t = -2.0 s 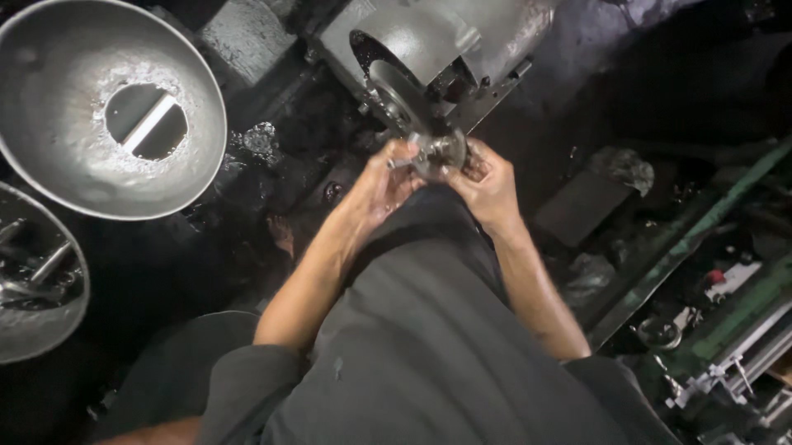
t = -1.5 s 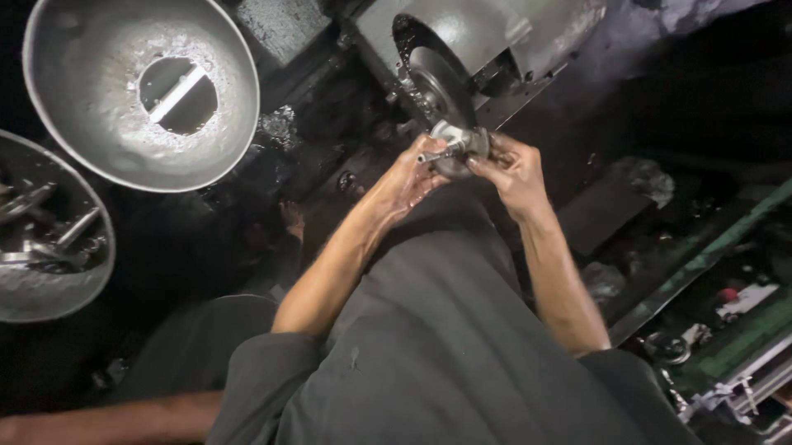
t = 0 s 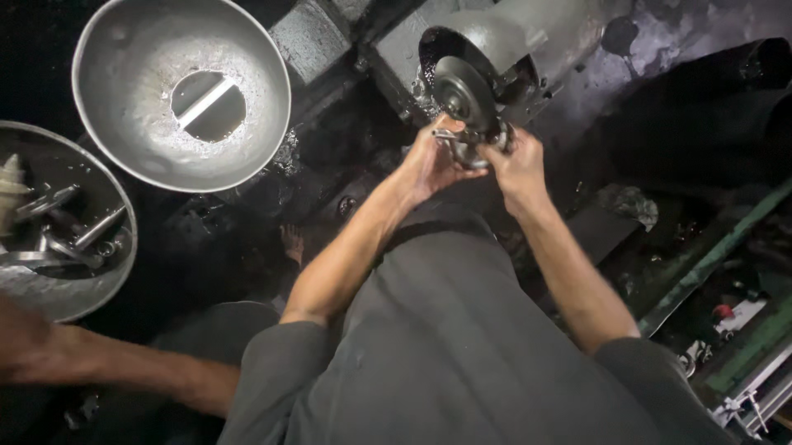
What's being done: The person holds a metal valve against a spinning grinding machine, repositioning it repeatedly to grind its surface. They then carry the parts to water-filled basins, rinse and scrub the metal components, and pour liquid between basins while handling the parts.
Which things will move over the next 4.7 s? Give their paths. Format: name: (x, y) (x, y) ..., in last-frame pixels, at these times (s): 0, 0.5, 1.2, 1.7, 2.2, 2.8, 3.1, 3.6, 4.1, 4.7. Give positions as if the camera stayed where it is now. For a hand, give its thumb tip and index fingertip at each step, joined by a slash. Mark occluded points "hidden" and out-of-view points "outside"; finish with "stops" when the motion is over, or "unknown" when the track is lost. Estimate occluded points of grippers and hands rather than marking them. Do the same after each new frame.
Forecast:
steel shaft with round disc (crankshaft half): (471, 143) (462, 172) (478, 170) (457, 172) (444, 158) (437, 154) (447, 158) (503, 185) (426, 154) (500, 168)
left hand: (449, 129)/(472, 144) (457, 166)/(456, 160) (462, 177)/(466, 169) (448, 157)/(461, 154) (424, 141)/(447, 146) (393, 149)/(438, 141) (405, 156)/(453, 146) (459, 183)/(489, 183) (393, 158)/(443, 154) (454, 160)/(487, 170)
right hand: (477, 148)/(479, 135) (473, 180)/(475, 153) (491, 167)/(490, 150) (471, 174)/(471, 154) (456, 168)/(455, 146) (448, 168)/(465, 132) (461, 171)/(485, 137) (498, 205)/(533, 174) (436, 169)/(447, 142) (496, 183)/(516, 159)

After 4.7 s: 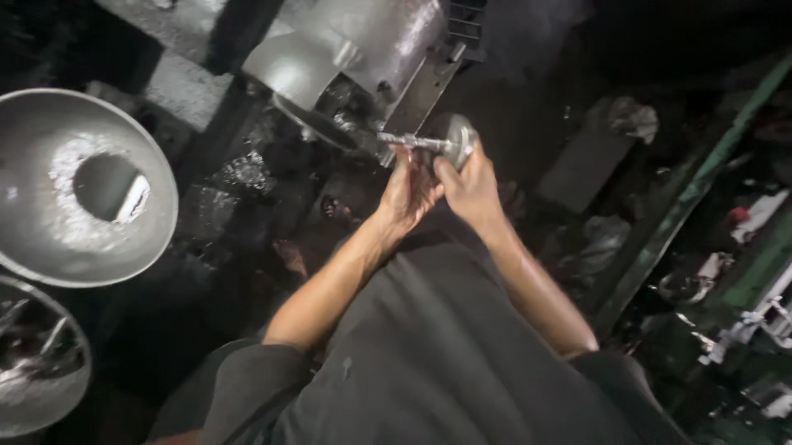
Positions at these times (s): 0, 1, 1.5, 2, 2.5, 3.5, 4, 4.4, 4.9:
steel shaft with round disc (crankshaft half): (441, 143) (410, 149) (446, 180) (378, 144) (452, 171) (456, 149) (383, 157) (384, 151) (443, 179)
left hand: (389, 150)/(432, 146) (358, 153)/(408, 135) (411, 177)/(429, 152) (350, 153)/(393, 133) (413, 177)/(437, 157) (401, 147)/(441, 147) (365, 160)/(396, 144) (347, 162)/(390, 147) (409, 185)/(429, 161)
right hand: (438, 162)/(454, 129) (419, 162)/(431, 128) (434, 197)/(449, 156) (386, 160)/(387, 136) (451, 192)/(482, 143) (452, 167)/(476, 134) (386, 176)/(391, 134) (393, 165)/(398, 127) (433, 205)/(459, 155)

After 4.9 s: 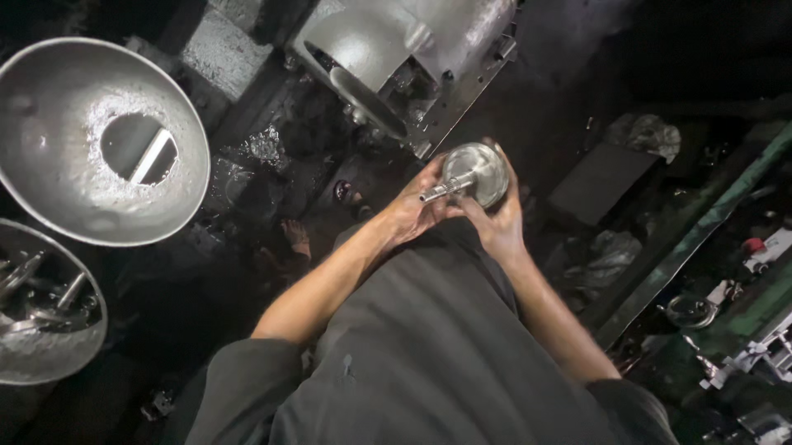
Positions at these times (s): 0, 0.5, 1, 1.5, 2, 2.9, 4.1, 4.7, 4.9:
steel shaft with round disc (crankshaft half): (469, 177) (430, 118) (479, 168) (280, 208) (172, 311) (53, 264) hidden (25, 247) (25, 247)
cleaning brush with pale bristles: hidden hidden hidden hidden (37, 258) outside hidden (73, 276) (73, 276)
left hand: (434, 178)/(455, 156) (399, 120)/(442, 116) (477, 164)/(484, 133) (246, 217)/(256, 193) (142, 318)/(128, 302) outside/(3, 218) (26, 215)/outside outside (9, 271)/(18, 264)
right hand: (458, 202)/(490, 154) (433, 137)/(430, 130) (475, 190)/(490, 120) (334, 165)/(314, 153) (94, 245)/(68, 259) outside (107, 301)/(94, 287) (69, 325)/(34, 312) (129, 260)/(114, 250)

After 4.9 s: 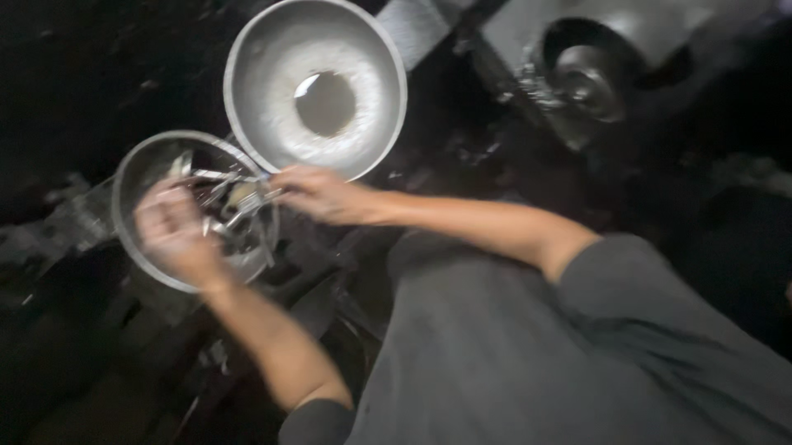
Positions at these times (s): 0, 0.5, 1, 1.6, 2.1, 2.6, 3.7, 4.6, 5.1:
small metal ring bearing: (269, 189) (491, 157) (532, 120) (537, 116) stops
left hand: (181, 194)/(183, 190) (482, 163)/(483, 148) (516, 132)/(519, 122) (534, 127)/(542, 117) (540, 116)/(546, 115) (536, 118)/(553, 111) (529, 128)/(540, 121) (530, 130)/(525, 122) (538, 121)/(549, 114)
right hand: (280, 203)/(269, 192) (500, 166)/(496, 160) (529, 128)/(538, 117) (536, 120)/(545, 106) (537, 117)/(551, 98) (536, 117)/(549, 100) (537, 120)/(547, 97) stops

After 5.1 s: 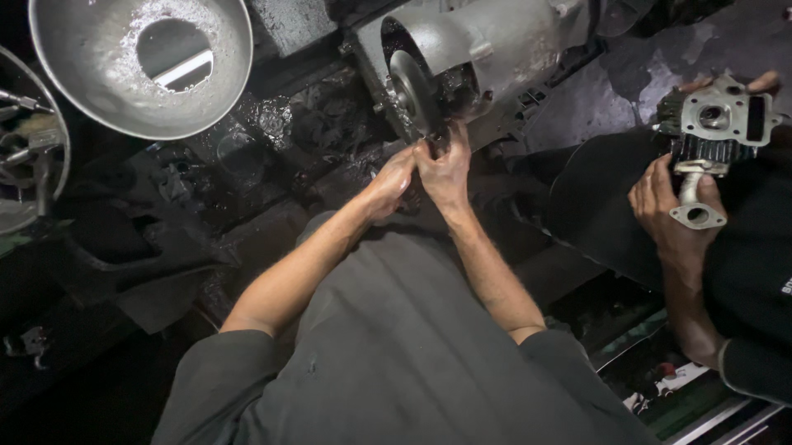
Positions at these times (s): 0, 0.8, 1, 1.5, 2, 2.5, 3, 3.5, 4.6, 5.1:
cleaning brush with pale bristles: (43, 143) (43, 143) (43, 143) (43, 143) (43, 143) (34, 155) outside outside stops
small metal ring bearing: (424, 142) (430, 154) (392, 172) (89, 162) hidden hidden hidden hidden hidden hidden
left hand: (423, 147)/(438, 145) (421, 174)/(424, 163) (393, 181)/(398, 168) (118, 158)/(97, 153) (90, 184)/(59, 169) (119, 185)/(106, 184) (25, 181)/outside (115, 173)/(78, 133) (65, 160)/(35, 133) (92, 171)/(63, 146)
right hand: (422, 142)/(434, 122) (423, 160)/(429, 147) (394, 183)/(397, 168) (308, 169)/(294, 153) (308, 178)/(303, 162) (274, 193)/(267, 179) (124, 145)/(100, 135) (118, 138)/(85, 129) (101, 147)/(105, 149) (94, 141)/(63, 108)

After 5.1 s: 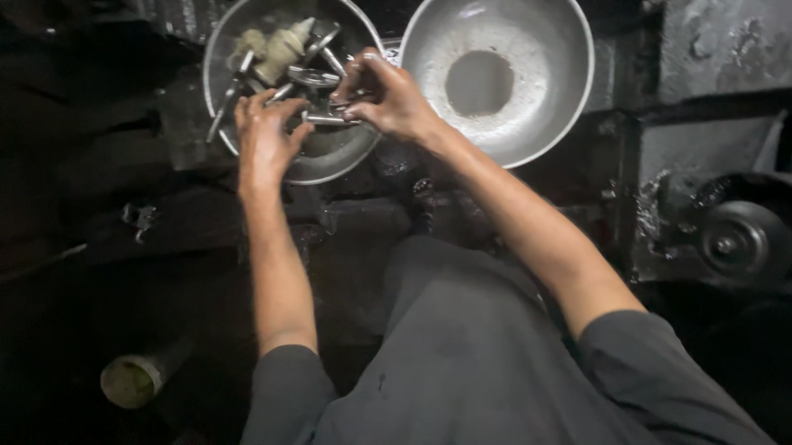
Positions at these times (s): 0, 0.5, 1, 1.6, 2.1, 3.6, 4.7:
tiny metal collar: (343, 104) (472, 146) (545, 227) (591, 234) (605, 231) (601, 222) (605, 222)
left hand: (313, 128)/(305, 98) (449, 150)/(455, 144) (540, 230)/(546, 216) (578, 236)/(580, 230) (606, 234)/(612, 230) (607, 226)/(616, 225) (603, 241)/(614, 244)
right hand: (345, 112)/(345, 80) (488, 157)/(482, 149) (537, 235)/(553, 228) (595, 239)/(606, 234) (611, 235)/(621, 229) (608, 226)/(618, 222) (606, 230)/(617, 225)

